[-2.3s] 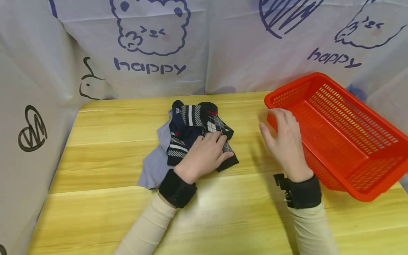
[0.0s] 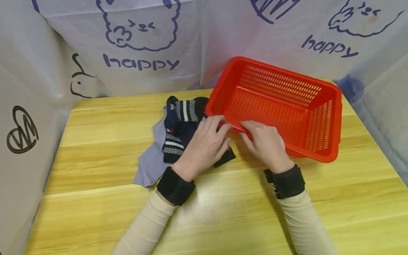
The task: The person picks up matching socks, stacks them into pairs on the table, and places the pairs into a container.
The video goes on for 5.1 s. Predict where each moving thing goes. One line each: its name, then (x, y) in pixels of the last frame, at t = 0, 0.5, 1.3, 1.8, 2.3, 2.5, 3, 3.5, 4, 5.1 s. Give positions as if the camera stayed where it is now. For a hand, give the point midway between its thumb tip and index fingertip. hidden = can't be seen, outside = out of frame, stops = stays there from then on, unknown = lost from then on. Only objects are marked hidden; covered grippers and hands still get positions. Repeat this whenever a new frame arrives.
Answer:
red plastic basket: (275, 110) (266, 106) (255, 98) (245, 97) (237, 98) (236, 98) stops
black and grey argyle sock: (224, 156) (224, 156) (224, 156) (224, 156) (224, 156) (224, 156) (224, 156) (224, 156) (224, 156) (191, 174)
left hand: (226, 132) (225, 130) (222, 129) (218, 130) (211, 131) (209, 133) (207, 132) (207, 132) (200, 120) (202, 151)
right hand: (238, 129) (234, 131) (237, 129) (242, 128) (247, 127) (252, 128) (249, 127) (247, 127) (216, 148) (197, 172)

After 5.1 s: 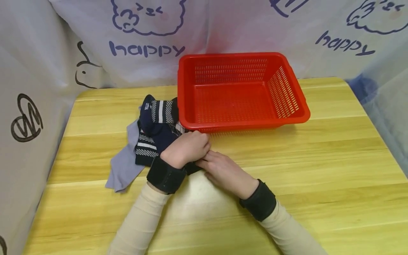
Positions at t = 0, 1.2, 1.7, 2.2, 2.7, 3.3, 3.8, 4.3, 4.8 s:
black and grey argyle sock: (191, 165) (199, 164) (207, 159) (215, 157) (229, 157) (243, 158) (254, 164) (245, 168) (241, 165)
left hand: (205, 145) (204, 142) (213, 139) (201, 146) (197, 143) (206, 147) (226, 149) (219, 155) (209, 151)
right hand: (199, 166) (208, 168) (220, 155) (230, 150) (252, 141) (263, 140) (279, 145) (248, 151) (253, 159)

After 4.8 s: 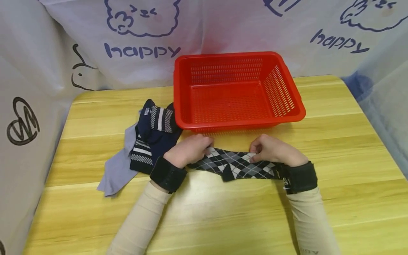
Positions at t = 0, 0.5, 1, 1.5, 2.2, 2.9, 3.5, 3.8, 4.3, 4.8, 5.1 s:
black and white striped sock: (159, 121) (159, 121) (159, 121) (159, 121) (159, 121) (159, 121) (164, 126) (163, 124) (151, 122) (146, 111) (144, 103)
left hand: (206, 150) (207, 149) (224, 156) (211, 162) (205, 146) (169, 104) (169, 113) (168, 110) (152, 88) (137, 71) (127, 63)
right hand: (250, 158) (261, 147) (241, 149) (255, 156) (259, 155) stops

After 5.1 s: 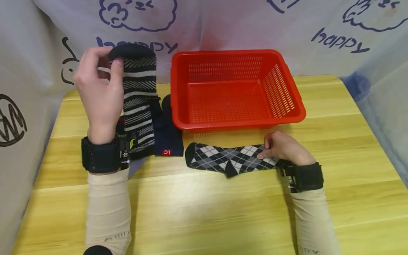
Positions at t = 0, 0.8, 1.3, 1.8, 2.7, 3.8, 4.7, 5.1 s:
black and white striped sock: (139, 103) (150, 111) (171, 128) (192, 150) (223, 143) (241, 165) (239, 161) (238, 160)
left hand: (121, 59) (130, 67) (168, 81) (209, 110) (188, 121) (227, 157) (225, 154) (221, 153)
right hand: (259, 154) (259, 154) (235, 150) (190, 165) (231, 139) (229, 154) (251, 153) (254, 153)

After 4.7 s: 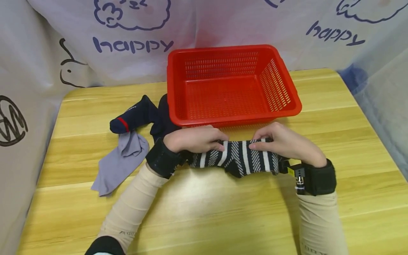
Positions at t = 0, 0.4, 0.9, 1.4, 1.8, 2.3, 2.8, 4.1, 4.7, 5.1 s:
left hand: (222, 150) (219, 149) (215, 148) (213, 147) (213, 146) (214, 141) (213, 142) (211, 159) (209, 157) (210, 151)
right hand: (248, 148) (251, 148) (260, 144) (262, 140) (263, 138) (263, 134) (268, 136) (249, 142) (241, 149) (240, 149)

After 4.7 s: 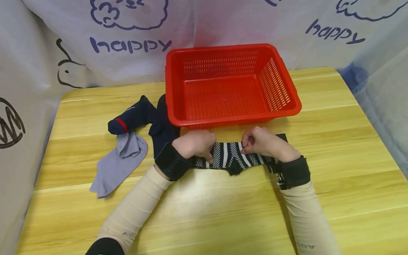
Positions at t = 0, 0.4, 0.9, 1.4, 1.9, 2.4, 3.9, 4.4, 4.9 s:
left hand: (208, 157) (209, 151) (215, 149) (218, 145) (215, 145) (214, 145) (216, 164) (213, 163) (204, 161)
right hand: (240, 149) (239, 149) (240, 147) (251, 141) (258, 139) (262, 138) (276, 140) stops

